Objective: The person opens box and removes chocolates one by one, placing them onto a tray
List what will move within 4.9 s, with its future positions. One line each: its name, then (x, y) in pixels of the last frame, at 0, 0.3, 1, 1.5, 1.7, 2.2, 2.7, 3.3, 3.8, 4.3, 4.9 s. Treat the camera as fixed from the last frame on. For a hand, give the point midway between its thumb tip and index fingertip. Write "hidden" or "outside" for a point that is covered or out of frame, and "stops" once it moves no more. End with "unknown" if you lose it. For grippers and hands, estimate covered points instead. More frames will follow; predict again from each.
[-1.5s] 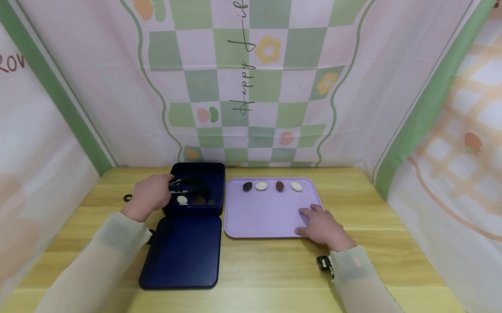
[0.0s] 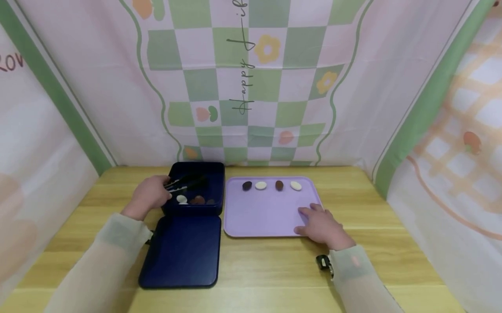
black kitchen tongs: (173, 186) (180, 186) (209, 193) (209, 195) (208, 194) (195, 191) (153, 192) (152, 189) (149, 189) (157, 190) (159, 185)
round dark chocolate: hidden hidden (244, 188) (244, 189) (242, 197) stops
white chocolate piece: (181, 199) (181, 199) (181, 199) (181, 199) (181, 199) (181, 199) (181, 199) (181, 199) (181, 199) (181, 199) (197, 190)
left hand: (180, 185) (189, 185) (216, 190) (217, 191) (217, 191) (204, 189) (160, 187) (159, 183) (157, 184) (163, 187) (169, 183)

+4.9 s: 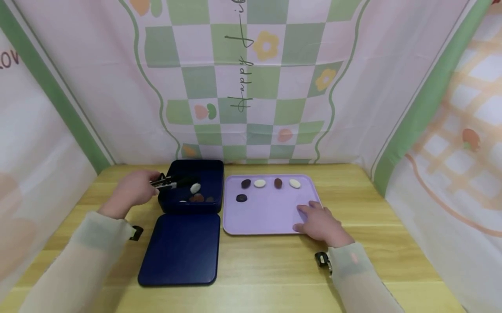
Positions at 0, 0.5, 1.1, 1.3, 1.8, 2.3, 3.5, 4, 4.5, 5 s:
black kitchen tongs: (158, 183) (165, 186) (173, 186) (173, 186) (171, 184) (178, 183) (233, 193) (220, 188) (172, 180) (167, 185)
white chocolate piece: (195, 188) (203, 176) (203, 178) (203, 178) hidden hidden hidden (258, 196) stops
left hand: (168, 182) (173, 183) (179, 181) (179, 182) (179, 183) (187, 179) (242, 191) (227, 183) (180, 175) (173, 176)

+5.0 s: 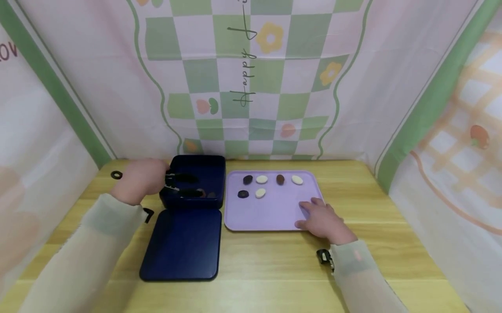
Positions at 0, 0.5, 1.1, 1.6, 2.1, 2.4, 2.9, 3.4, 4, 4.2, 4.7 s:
black kitchen tongs: (168, 181) (166, 176) (173, 183) (172, 186) (181, 184) (183, 180) (212, 186) (243, 190) (246, 192) (243, 193) (204, 182)
oval brown chocolate: (200, 192) (202, 186) (203, 185) (206, 180) (217, 175) (216, 171) (246, 177) (274, 186) (277, 190) stops
left hand: (174, 172) (175, 170) (178, 176) (179, 184) (190, 182) (191, 177) (219, 183) (250, 188) (253, 189) (249, 189) (213, 179)

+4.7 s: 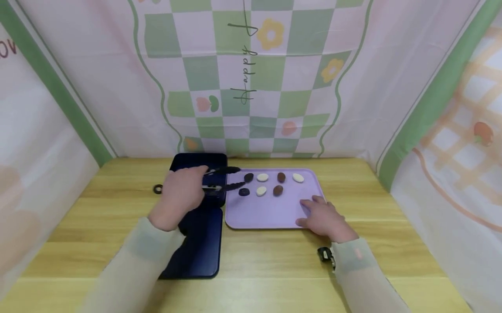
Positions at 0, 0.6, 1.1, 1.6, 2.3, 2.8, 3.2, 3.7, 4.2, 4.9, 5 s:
black kitchen tongs: (205, 181) (170, 181) (170, 177) (170, 184) (172, 186) (187, 179) (208, 177) (224, 181) (227, 184) stops
rectangular brown chocolate: (193, 190) (193, 190) (196, 186) (198, 182) (206, 178) (220, 165) (252, 166) (258, 184) stops
left hand: (214, 177) (175, 177) (177, 173) (175, 180) (181, 185) (195, 177) (218, 174) (232, 177) (234, 181) (238, 185) (238, 184)

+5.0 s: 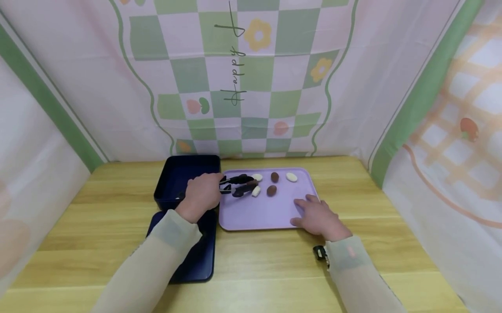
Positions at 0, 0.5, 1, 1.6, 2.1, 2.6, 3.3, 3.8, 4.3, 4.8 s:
black kitchen tongs: (224, 186) (225, 183) (252, 188) (259, 189) (221, 177) (166, 180) (165, 179) (169, 186) (165, 184) (173, 182)
rectangular brown chocolate: (252, 184) (258, 176) (285, 183) (292, 188) stops
small dark gray chocolate: (206, 195) (206, 195) (206, 195) (206, 195) (206, 195) (206, 195) (202, 189) (203, 185) (199, 175) (210, 167)
left hand: (231, 185) (231, 179) (258, 185) (267, 185) (230, 173) (174, 175) (170, 174) (174, 183) (172, 183) (180, 181)

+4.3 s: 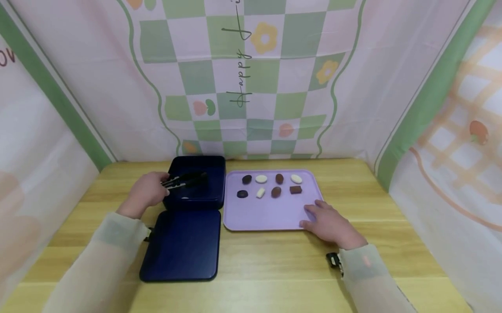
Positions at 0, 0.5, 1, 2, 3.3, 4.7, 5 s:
black kitchen tongs: (171, 183) (179, 182) (194, 194) (204, 208) (167, 180) (167, 186) (167, 185)
small dark gray chocolate: (205, 176) (215, 168) (236, 185) (241, 209) stops
left hand: (178, 183) (186, 181) (202, 191) (214, 205) (175, 175) (177, 182) (176, 182)

